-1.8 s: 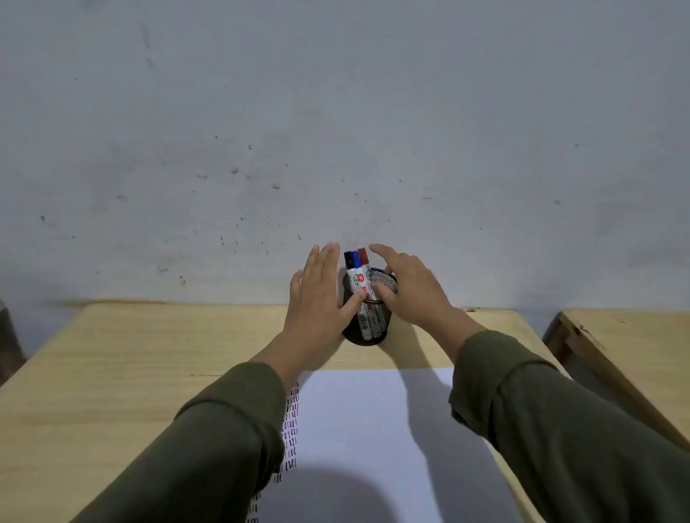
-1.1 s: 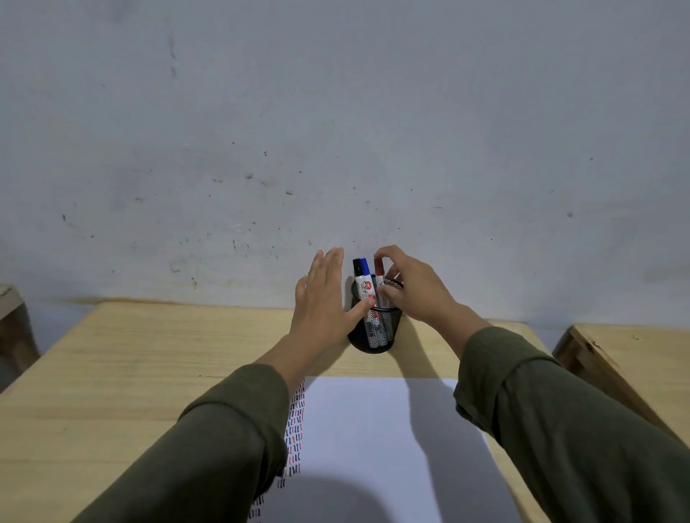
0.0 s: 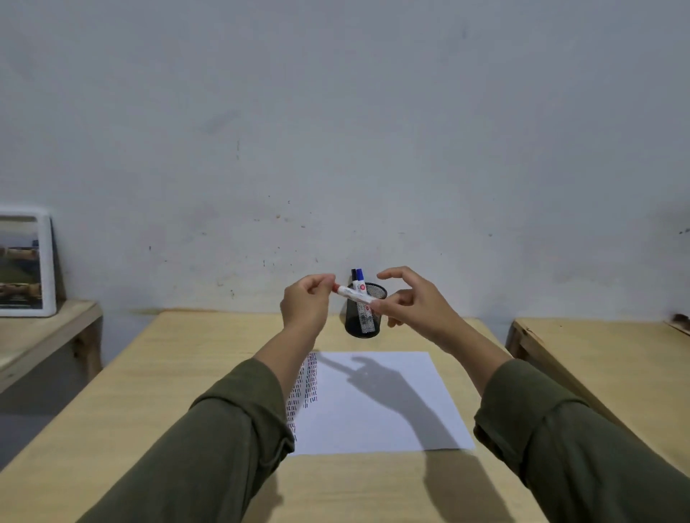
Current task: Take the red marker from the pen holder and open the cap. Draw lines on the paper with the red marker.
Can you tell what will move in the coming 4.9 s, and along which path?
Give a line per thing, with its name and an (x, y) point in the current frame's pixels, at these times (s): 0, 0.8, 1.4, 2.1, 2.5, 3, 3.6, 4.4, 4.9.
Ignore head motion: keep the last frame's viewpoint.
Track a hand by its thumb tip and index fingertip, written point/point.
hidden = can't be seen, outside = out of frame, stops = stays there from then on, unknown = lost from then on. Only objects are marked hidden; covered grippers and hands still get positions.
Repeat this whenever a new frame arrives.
red marker: (364, 299) (378, 281) (363, 300) (353, 364) (353, 373) (349, 384) (350, 389) (352, 387) (352, 364)
red marker cap: (334, 288) (330, 268) (311, 291) (268, 387) (267, 386) (267, 386) (267, 386) (267, 386) (283, 368)
left hand: (331, 271)/(338, 281) (331, 267)/(334, 263) (306, 279)/(314, 285) (271, 383)/(266, 379) (282, 394)/(250, 365) (291, 409)/(245, 364) (291, 409)/(245, 365) (279, 396)/(259, 364) (276, 360)/(284, 355)
right hand: (373, 302)/(377, 280) (372, 274)/(363, 269) (359, 297)/(348, 294) (334, 363)/(339, 369) (336, 370)/(329, 368) (326, 382)/(317, 382) (322, 396)/(318, 397) (323, 391)/(320, 394) (329, 360)/(319, 360)

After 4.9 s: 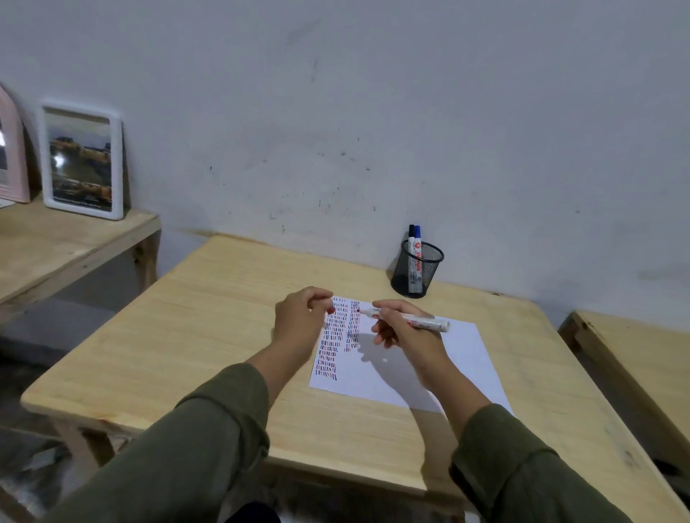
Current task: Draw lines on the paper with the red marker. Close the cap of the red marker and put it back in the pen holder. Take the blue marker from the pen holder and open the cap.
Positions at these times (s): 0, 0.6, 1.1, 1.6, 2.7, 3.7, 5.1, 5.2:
red marker: (405, 319) (434, 290) (452, 275) (437, 266) (430, 248) (420, 252) stops
red marker cap: (330, 310) (374, 277) (393, 265) (424, 224) (432, 232) (419, 231) stops
blue marker: (418, 259) (418, 259) (418, 259) (418, 259) (418, 259) (424, 255) (447, 260) (453, 259)
blue marker cap: (417, 231) (417, 231) (417, 231) (417, 231) (417, 231) (426, 233) (395, 238) (398, 233)
left hand: (325, 300)/(333, 297) (370, 265)/(375, 269) (390, 257)/(396, 259) (425, 211)/(417, 208) (415, 244)/(404, 234) (414, 247)/(401, 236) (390, 214)/(389, 231) (393, 221)/(395, 230)
right hand: (381, 311)/(372, 309) (401, 280)/(390, 276) (418, 266)/(402, 264) (429, 258)/(433, 249) (430, 238)/(428, 222) (421, 240)/(427, 224) (434, 244)/(423, 240) (438, 242)/(424, 239)

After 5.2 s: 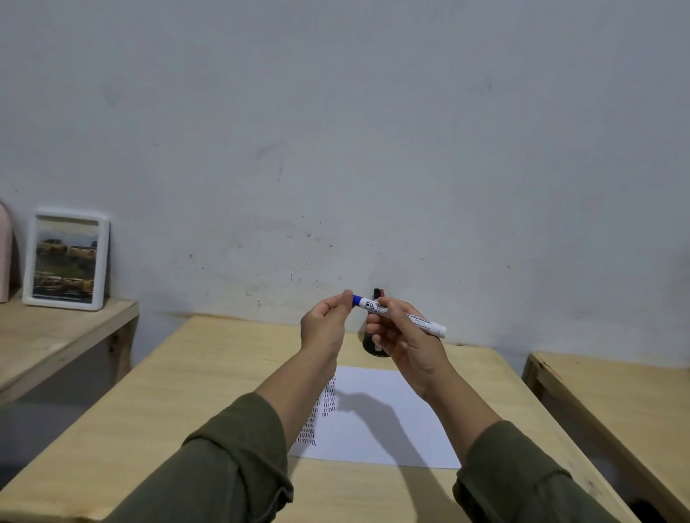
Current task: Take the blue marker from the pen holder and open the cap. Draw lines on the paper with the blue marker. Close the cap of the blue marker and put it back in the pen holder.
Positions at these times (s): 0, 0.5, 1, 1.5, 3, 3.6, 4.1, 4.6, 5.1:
blue marker: (401, 317) (391, 325) (379, 389) (371, 401) (370, 402) (377, 348) (387, 337) (397, 330) (376, 319)
blue marker cap: (356, 300) (345, 311) (290, 382) (292, 401) (292, 400) (319, 344) (344, 334) (351, 330) (338, 308)
left hand: (351, 290)/(354, 297) (344, 305)/(352, 306) (304, 386)/(298, 387) (307, 405)/(295, 393) (298, 399)/(298, 392) (313, 333)/(315, 334) (342, 325)/(344, 330) (351, 328)/(352, 327) (337, 308)/(341, 301)
right hand: (387, 305)/(376, 303) (377, 315)/(367, 316) (359, 388)/(355, 384) (348, 402)/(345, 399) (350, 402)/(345, 399) (355, 344)/(348, 340) (361, 335)/(354, 330) (372, 327)/(363, 326) (384, 325)/(365, 311)

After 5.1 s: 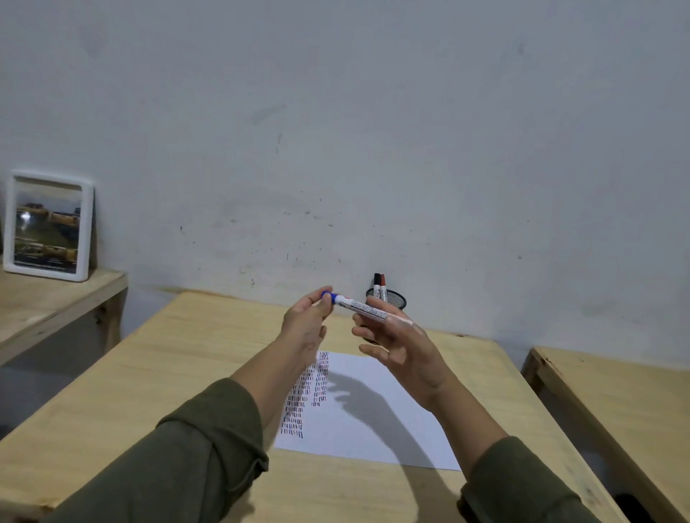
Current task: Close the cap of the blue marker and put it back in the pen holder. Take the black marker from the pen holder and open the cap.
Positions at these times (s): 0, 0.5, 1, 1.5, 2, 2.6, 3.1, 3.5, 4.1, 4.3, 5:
blue marker: (373, 313) (403, 292) (398, 271) (389, 299) (379, 303) stops
blue marker cap: (332, 298) (407, 256) (411, 246) (392, 280) (373, 281) stops
black marker: (376, 291) (376, 291) (376, 291) (376, 291) (376, 291) (377, 300) (379, 301) (377, 302) (375, 301) (375, 300) (393, 272)
black marker cap: (377, 279) (377, 279) (377, 279) (377, 279) (377, 279) (379, 279) (381, 279) (377, 278) (374, 277) (374, 277) (382, 239)
left hand: (333, 295)/(338, 287) (367, 273)/(362, 269) (375, 287)/(360, 278) (374, 296)/(366, 288) (373, 297)/(368, 288) (373, 297)/(366, 288) (373, 297)/(366, 288) (374, 298)/(367, 288) (374, 297)/(368, 287) (374, 296)/(367, 288) (364, 252)/(366, 247)
right hand: (382, 319)/(363, 301) (400, 299)/(415, 258) (399, 276)/(412, 234) (388, 294)/(387, 273) (380, 290)/(376, 267) (385, 286)/(378, 271) (381, 295)/(380, 274) (384, 293)/(377, 273) (382, 291)/(372, 274) (374, 294)/(371, 276) (389, 251)/(400, 236)

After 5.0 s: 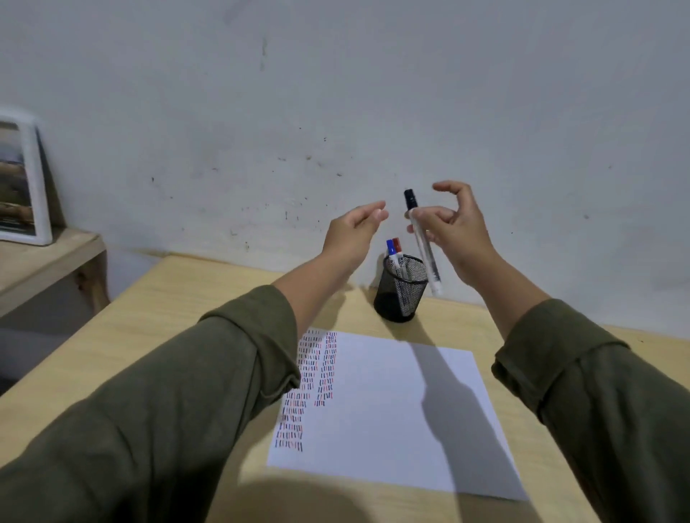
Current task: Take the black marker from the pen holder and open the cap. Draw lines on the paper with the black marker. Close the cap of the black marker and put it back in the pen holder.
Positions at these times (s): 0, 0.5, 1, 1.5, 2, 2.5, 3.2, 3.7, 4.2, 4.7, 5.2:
black marker: (424, 246) (375, 328) (386, 368) (379, 385) (357, 392) (377, 394) (378, 397) (376, 392) (378, 394) (417, 371) (424, 356)
black marker cap: (411, 198) (307, 339) (271, 473) outside outside outside outside outside outside (289, 512) (318, 475)
left hand: (383, 215)/(386, 205) (321, 280)/(327, 280) (313, 326)/(322, 324) (298, 335)/(310, 340) (289, 350)/(298, 359) (261, 379)/(255, 388) (263, 396)/(257, 371) (264, 395)/(257, 373) (264, 394)/(257, 373) (314, 369)/(334, 357) (329, 344)/(341, 341)
right hand: (418, 213)/(434, 192) (373, 315)/(368, 302) (390, 358)/(368, 359) (377, 367)/(361, 373) (346, 394)/(329, 391) (365, 383)/(355, 380) (350, 393)/(347, 391) (355, 391)/(348, 393) (359, 392)/(351, 393) (391, 362)/(385, 359) (397, 351)/(390, 346)

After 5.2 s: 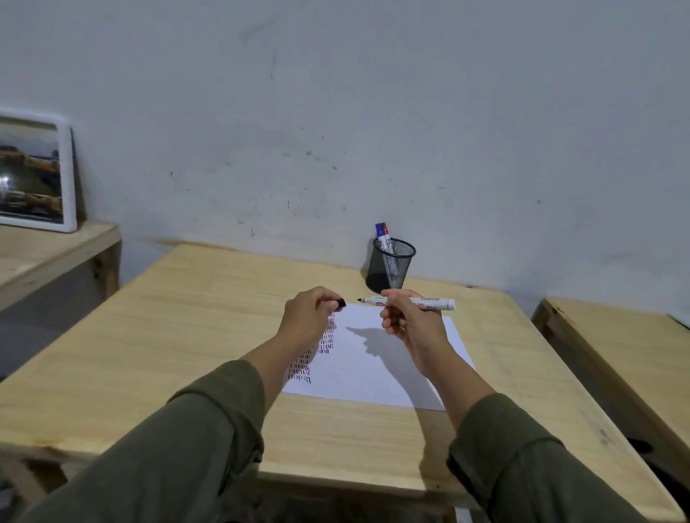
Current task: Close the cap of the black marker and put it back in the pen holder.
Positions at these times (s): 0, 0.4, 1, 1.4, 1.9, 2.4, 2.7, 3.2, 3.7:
black marker: (409, 303) (410, 290) (419, 278) (427, 286) (427, 278) (410, 267) (415, 242) (416, 212) (400, 247)
black marker cap: (340, 304) (355, 286) (381, 278) (399, 276) (400, 269) (409, 194) (424, 164) (430, 157) (402, 192)
left hand: (330, 301)/(340, 300) (340, 287)/(352, 286) (370, 280)/(375, 276) (378, 280)/(383, 272) (373, 274)/(378, 270) (378, 229)/(387, 217) (398, 205)/(396, 201) (381, 237)/(366, 230) (383, 245)/(374, 236)
right hand: (387, 299)/(381, 295) (386, 287)/(379, 284) (397, 271)/(386, 274) (406, 272)/(398, 279) (403, 268)/(395, 273) (411, 251)/(403, 254) (413, 238)/(421, 208) (417, 213)/(430, 168) (399, 239)/(397, 213)

